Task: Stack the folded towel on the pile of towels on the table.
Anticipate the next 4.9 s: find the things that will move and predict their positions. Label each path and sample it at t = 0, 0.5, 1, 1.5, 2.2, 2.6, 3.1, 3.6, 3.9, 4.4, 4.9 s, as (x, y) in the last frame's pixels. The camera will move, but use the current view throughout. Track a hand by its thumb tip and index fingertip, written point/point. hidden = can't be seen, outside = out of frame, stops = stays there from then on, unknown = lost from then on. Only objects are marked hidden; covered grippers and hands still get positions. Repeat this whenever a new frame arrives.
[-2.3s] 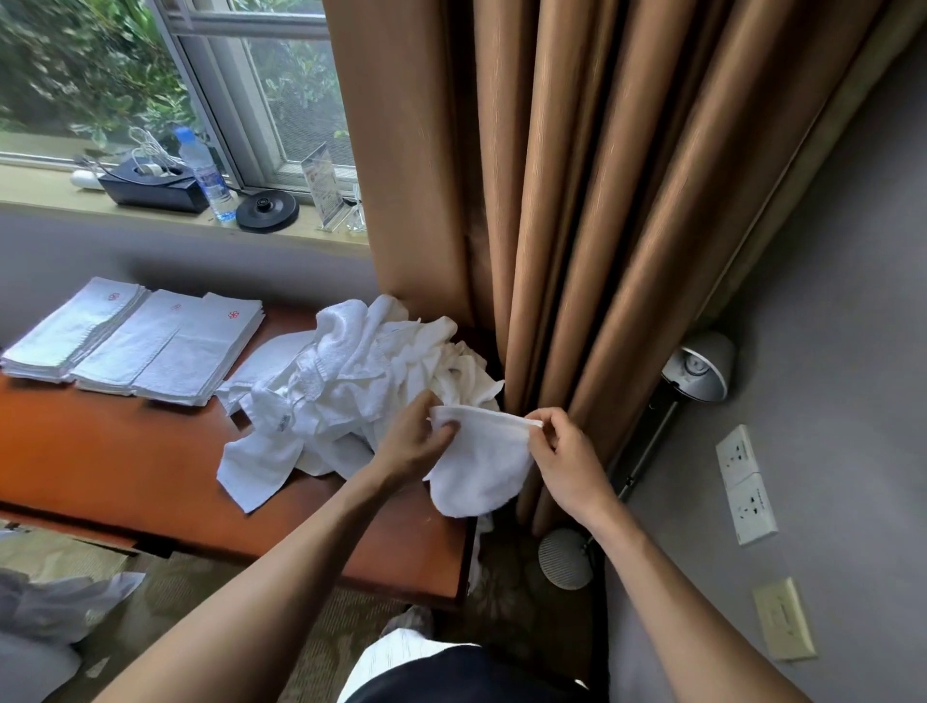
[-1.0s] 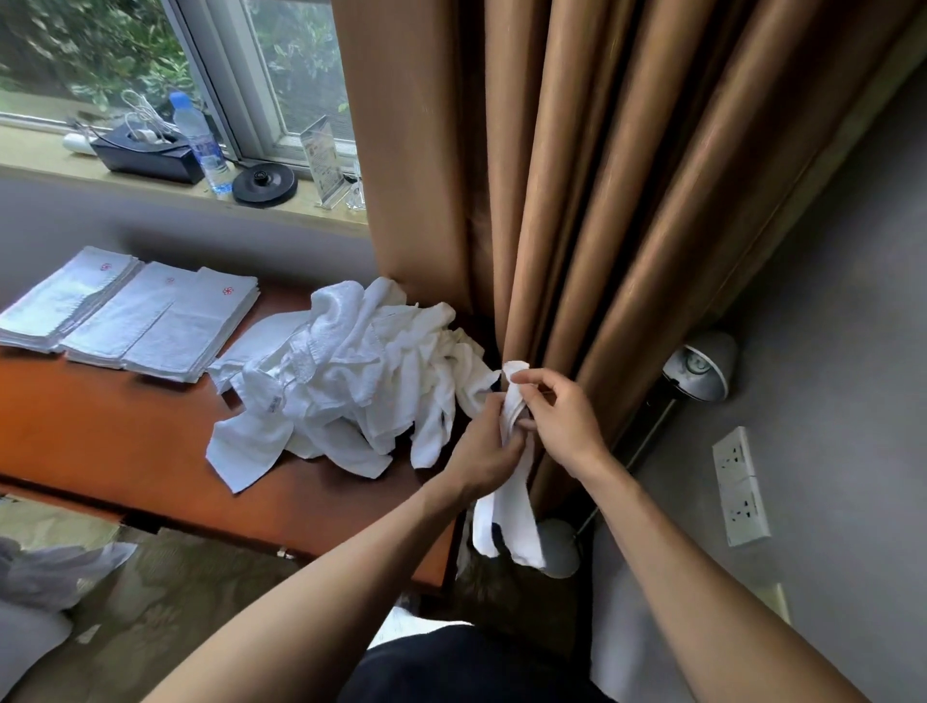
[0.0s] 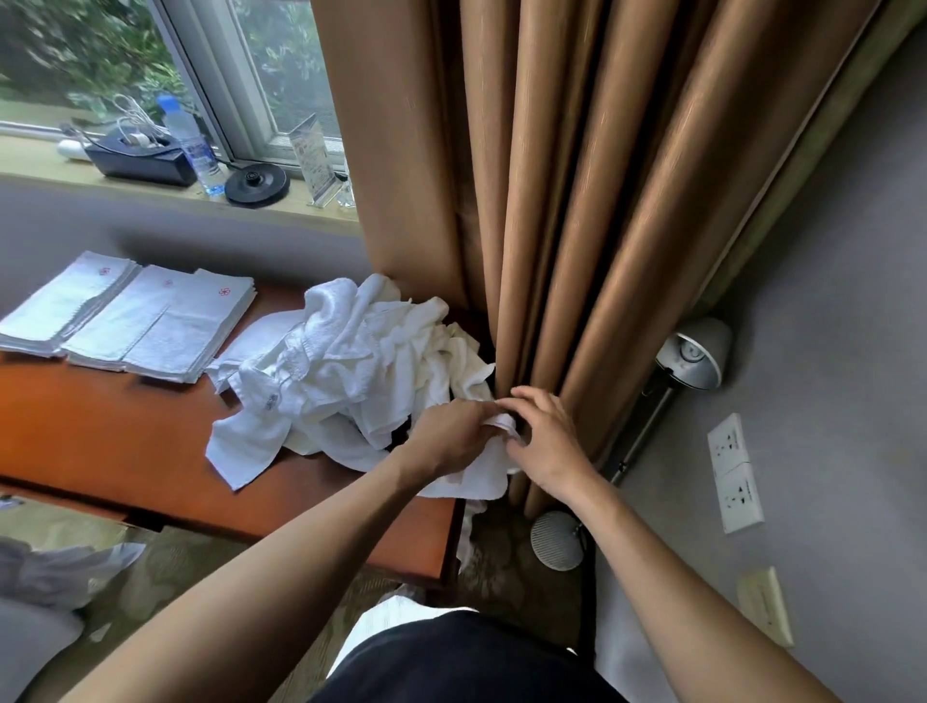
white towel with red flower: (481, 464) (454, 448) (351, 484) (175, 499) outside outside outside outside (4, 305) (75, 291) (138, 315)
left hand: (503, 416)/(508, 409) (413, 425)/(424, 416) (331, 431)/(333, 423) (98, 486)/(107, 485) outside outside outside outside outside (67, 239)/(69, 237) (129, 263)/(137, 257)
right hand: (510, 438)/(496, 403) (493, 427)/(477, 417) (355, 439)/(347, 439) (149, 430)/(138, 439) outside outside outside outside (27, 269)/(25, 283) (105, 247)/(101, 263) (159, 290)/(178, 286)

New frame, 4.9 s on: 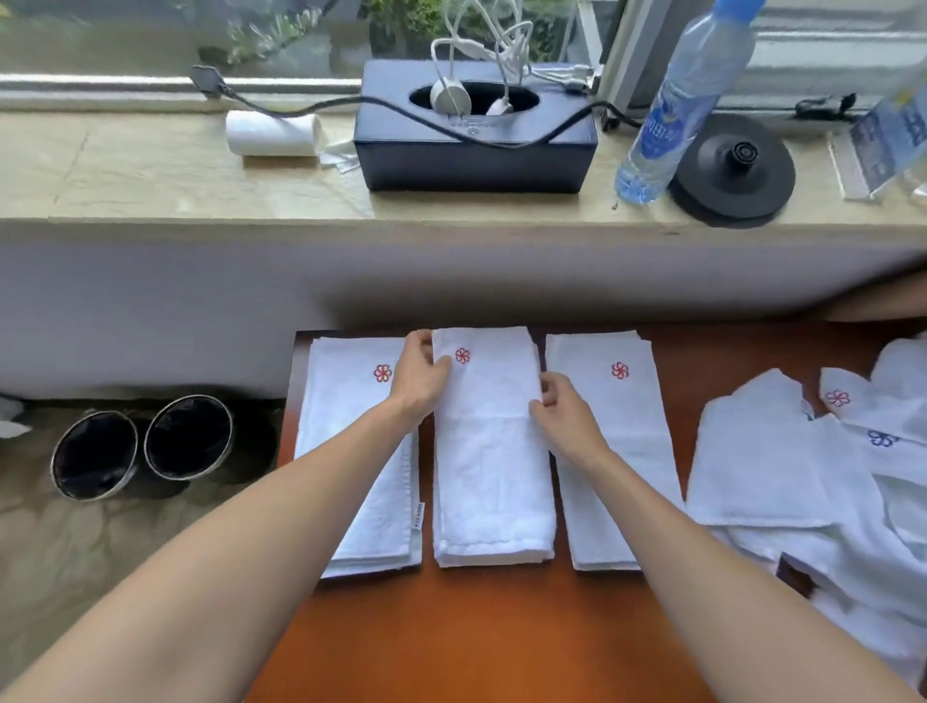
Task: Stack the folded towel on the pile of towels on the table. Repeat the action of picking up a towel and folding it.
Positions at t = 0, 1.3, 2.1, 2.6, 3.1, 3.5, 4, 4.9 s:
left hand: (448, 356)/(439, 336) (491, 623)/(488, 572) outside outside outside outside outside outside
right hand: (530, 398)/(536, 376) (582, 626)/(581, 578) outside outside outside outside outside outside

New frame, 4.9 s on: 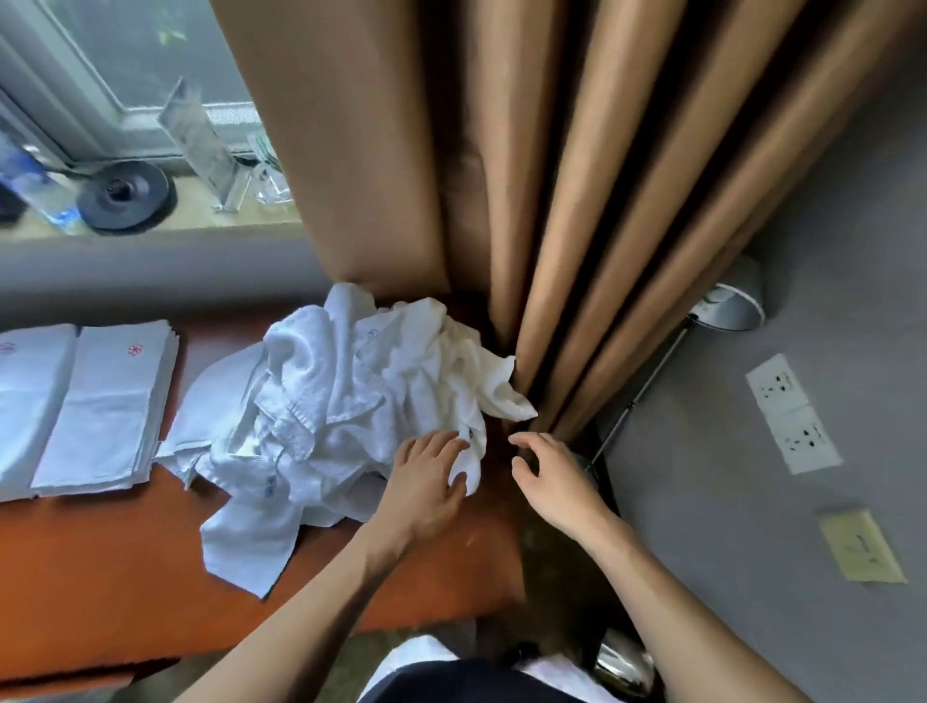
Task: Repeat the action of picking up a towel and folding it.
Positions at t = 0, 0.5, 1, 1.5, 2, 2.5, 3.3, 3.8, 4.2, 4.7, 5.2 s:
white towel with dark flower: hidden hidden (466, 407) (462, 389) (470, 370) (466, 358) (487, 395) (486, 438) (454, 443) (380, 537) (168, 650)
crumpled white towel with red flower: hidden hidden hidden (499, 454) (511, 467) (558, 452) (545, 502) stops
left hand: (461, 471)/(467, 438) (454, 440)/(449, 408) (464, 448)/(449, 414) (461, 434)/(451, 400) (443, 381)/(448, 387) (399, 373)/(408, 358) (416, 349)/(420, 365) (375, 392)/(381, 416) (345, 425)/(362, 442) (229, 554)/(246, 602) outside
right hand: (517, 455)/(509, 435) (466, 423)/(468, 394) (474, 426)/(476, 399) (479, 380)/(468, 382) (478, 331)/(456, 339) (484, 305)/(475, 317) (508, 332)/(543, 353) (498, 365)/(496, 374) (497, 385)/(509, 400) (383, 444)/(399, 462) (184, 560)/(188, 582)

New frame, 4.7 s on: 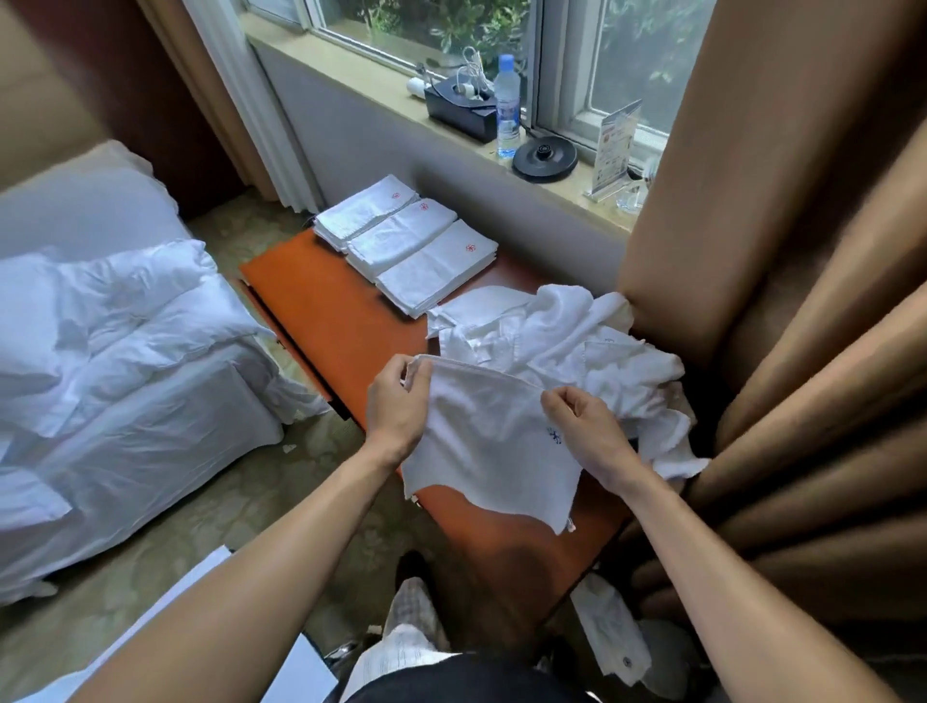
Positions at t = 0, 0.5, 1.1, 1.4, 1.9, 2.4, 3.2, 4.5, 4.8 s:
white towel with dark flower: (490, 439) (362, 383) (275, 345) (296, 347) (364, 387) (437, 435) (452, 432) (260, 331) (201, 320)
left hand: (424, 361)/(411, 387) (313, 345)/(305, 361) (279, 333)/(285, 339) (302, 334)/(295, 338) (371, 353)/(381, 344) (426, 369)/(446, 361) (413, 383)/(418, 378) (253, 299)/(253, 297) (200, 281)/(196, 268)
right hand: (543, 394)/(541, 416) (402, 352)/(394, 364) (286, 333)/(281, 325) (301, 333)/(306, 315) (383, 353)/(381, 340) (485, 388)/(494, 393) (490, 394)/(505, 379) (267, 312)/(272, 301) (202, 278)/(204, 282)

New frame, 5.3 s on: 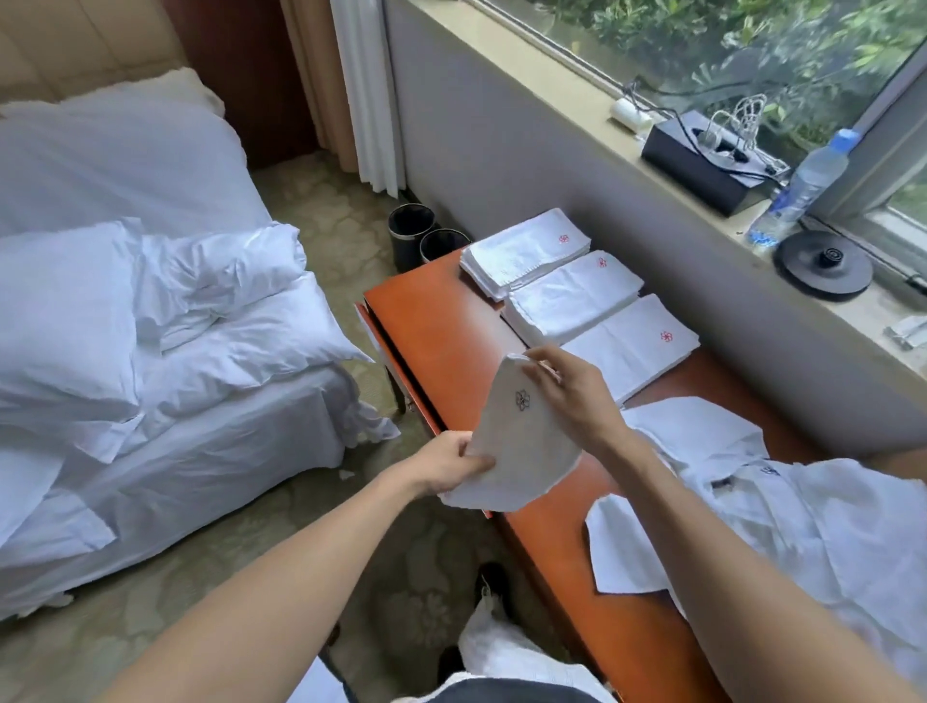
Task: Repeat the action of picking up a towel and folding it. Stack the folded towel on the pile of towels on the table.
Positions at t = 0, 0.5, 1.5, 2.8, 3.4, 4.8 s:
white towel with dark flower: (514, 438) (474, 370) (464, 271) (520, 229) (524, 257) (520, 253)
left hand: (494, 460)/(482, 468) (440, 392)/(445, 388) (417, 279)/(419, 278) (542, 187)/(552, 187) (529, 218)/(541, 210) (462, 262)/(482, 264)
right hand: (528, 364)/(520, 363) (492, 279)/(485, 285) (500, 201)/(497, 195) (571, 198)/(576, 206) (561, 237)/(573, 247) (487, 293)/(507, 293)

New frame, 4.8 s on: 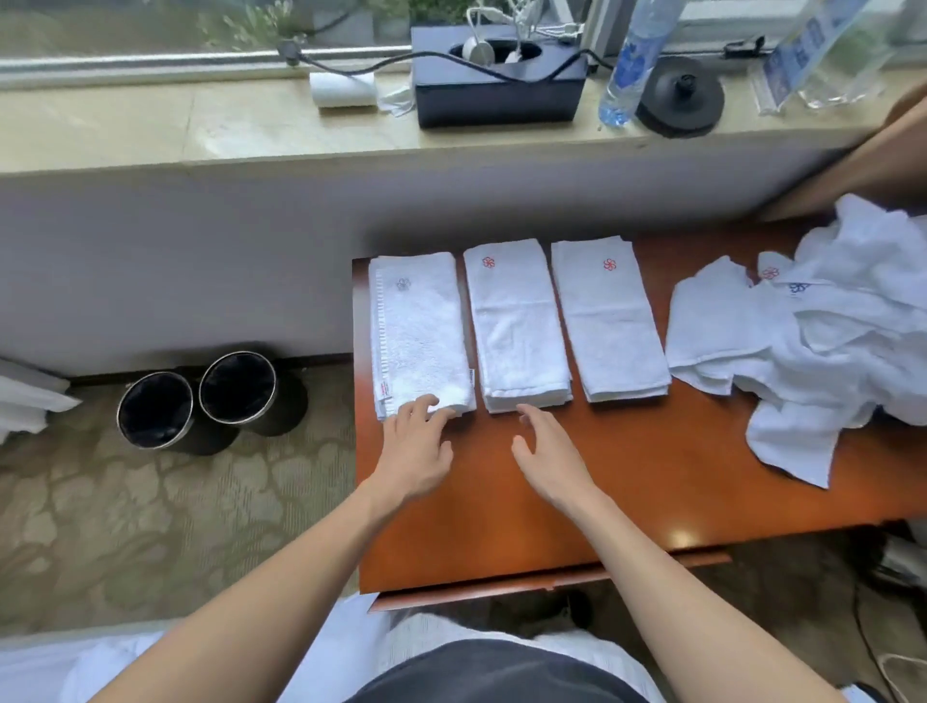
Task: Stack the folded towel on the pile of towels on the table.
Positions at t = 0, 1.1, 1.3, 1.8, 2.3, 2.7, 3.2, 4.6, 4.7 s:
left hand: (444, 439)/(453, 409) (915, 567)/outside outside outside outside outside outside outside outside
right hand: (519, 435)/(518, 404) outside outside outside outside outside outside outside outside

